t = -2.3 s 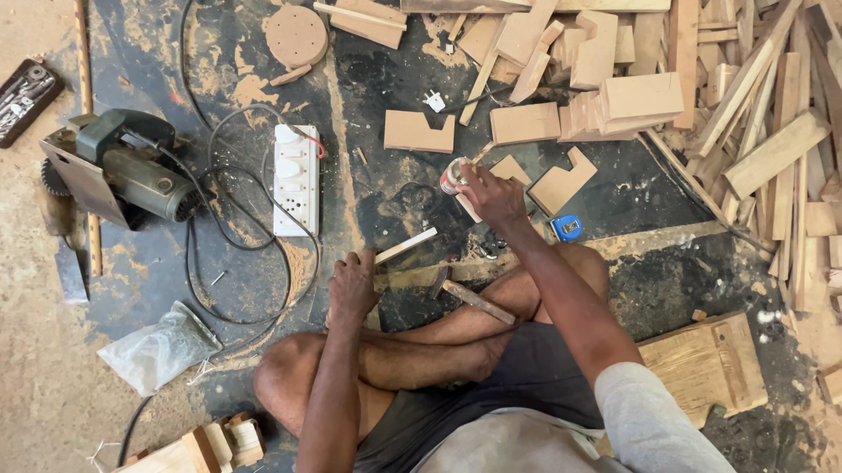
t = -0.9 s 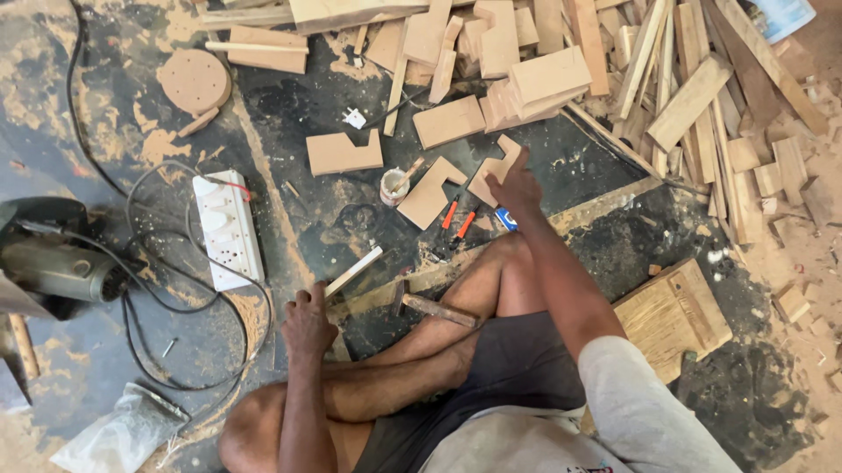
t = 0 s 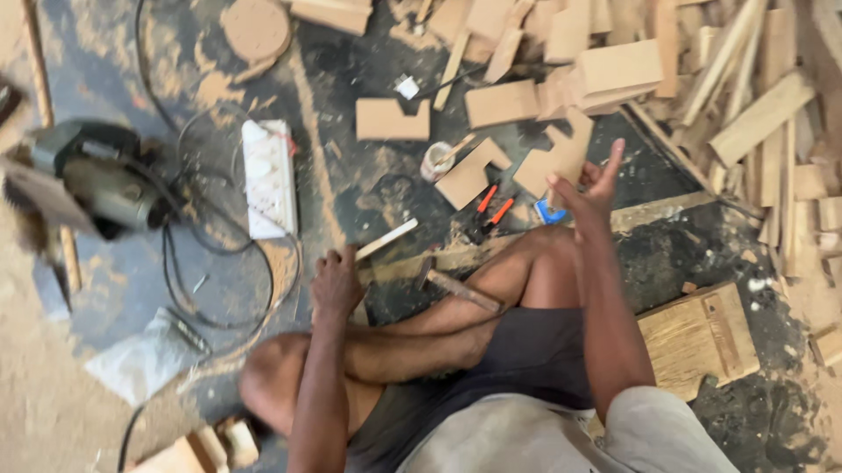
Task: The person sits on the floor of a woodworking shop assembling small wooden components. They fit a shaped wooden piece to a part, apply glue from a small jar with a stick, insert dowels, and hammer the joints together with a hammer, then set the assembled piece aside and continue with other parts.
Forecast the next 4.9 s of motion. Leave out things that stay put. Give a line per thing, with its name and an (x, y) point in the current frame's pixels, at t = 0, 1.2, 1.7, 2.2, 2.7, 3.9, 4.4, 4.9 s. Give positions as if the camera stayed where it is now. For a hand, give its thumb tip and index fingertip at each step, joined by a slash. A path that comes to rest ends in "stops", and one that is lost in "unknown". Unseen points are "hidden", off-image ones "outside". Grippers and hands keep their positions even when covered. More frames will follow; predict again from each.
notched tan MDF piece: (554, 159) (379, 204) stops
pale wooden panel with small block: (372, 247) (347, 268) (348, 267) (352, 263) (354, 263) (358, 261) (360, 263) (365, 254)
left hand: (360, 277)/(353, 250) (385, 249)/(387, 223) (391, 250)/(386, 231) (389, 248)/(382, 233) (390, 247)/(383, 234) (389, 245)/(384, 233) (395, 249)/(386, 235) (399, 303)/(394, 284)
right hand: (550, 182)/(618, 142) (386, 196)/(402, 157) (385, 196)/(399, 156) (410, 229)/(437, 190) (414, 224)/(439, 191) (410, 219)/(433, 202) stops

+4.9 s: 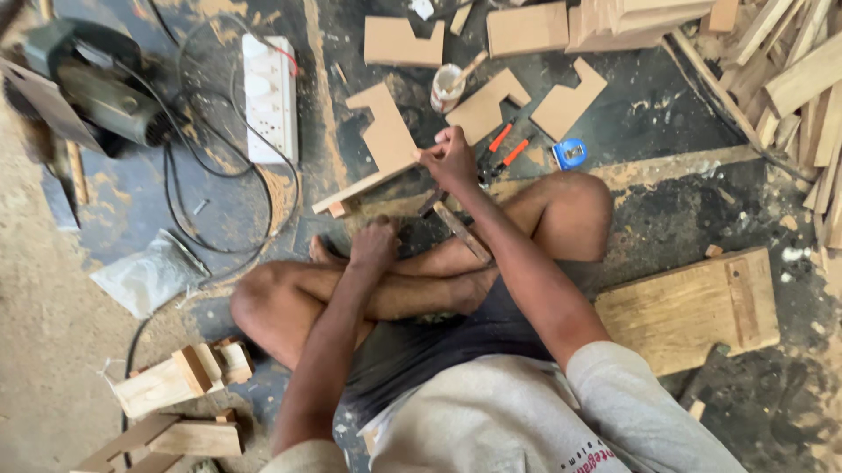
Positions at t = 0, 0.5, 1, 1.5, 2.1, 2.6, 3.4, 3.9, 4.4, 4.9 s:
left hand: (399, 242)/(395, 222) (410, 238)/(404, 233) (392, 165)/(398, 158) (392, 165)/(383, 144) (394, 163)/(387, 150) (399, 160)/(404, 156) stops

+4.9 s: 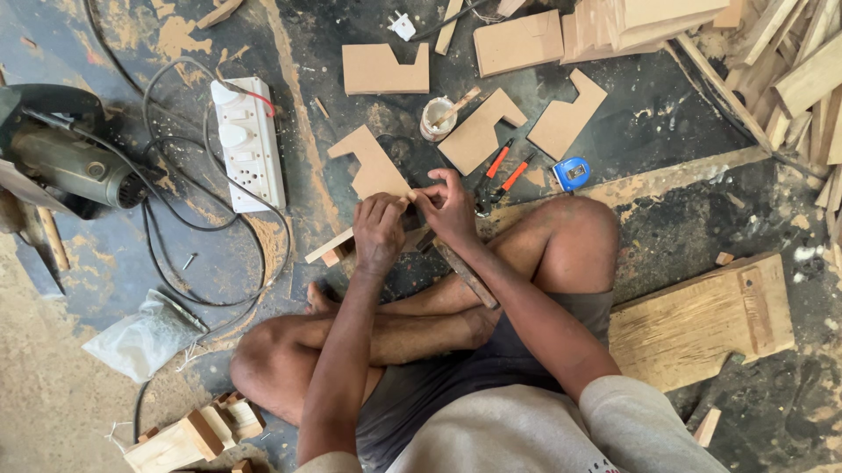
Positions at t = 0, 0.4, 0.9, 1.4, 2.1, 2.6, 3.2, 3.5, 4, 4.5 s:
wooden-handled hammer: (457, 265) (456, 258) (468, 234) (439, 217) (438, 213) (436, 220) (438, 217) (429, 168) (418, 169) (420, 171)
left hand: (394, 204)/(401, 203) (392, 214)/(399, 204) (397, 207)/(388, 194) (398, 208)/(390, 195) (397, 205)/(392, 197) (394, 206)/(391, 199) (395, 206)/(392, 198) (399, 206)/(392, 202) (401, 216)/(388, 182) (398, 216)/(388, 190)
right hand: (414, 194)/(429, 176) (437, 258)/(454, 202) (461, 261)/(485, 217) (449, 235)/(444, 197) (449, 235)/(447, 199) (448, 243)/(440, 204) (450, 243)/(445, 202) (418, 196)/(440, 148) (412, 194)/(426, 148) (412, 194)/(427, 148)

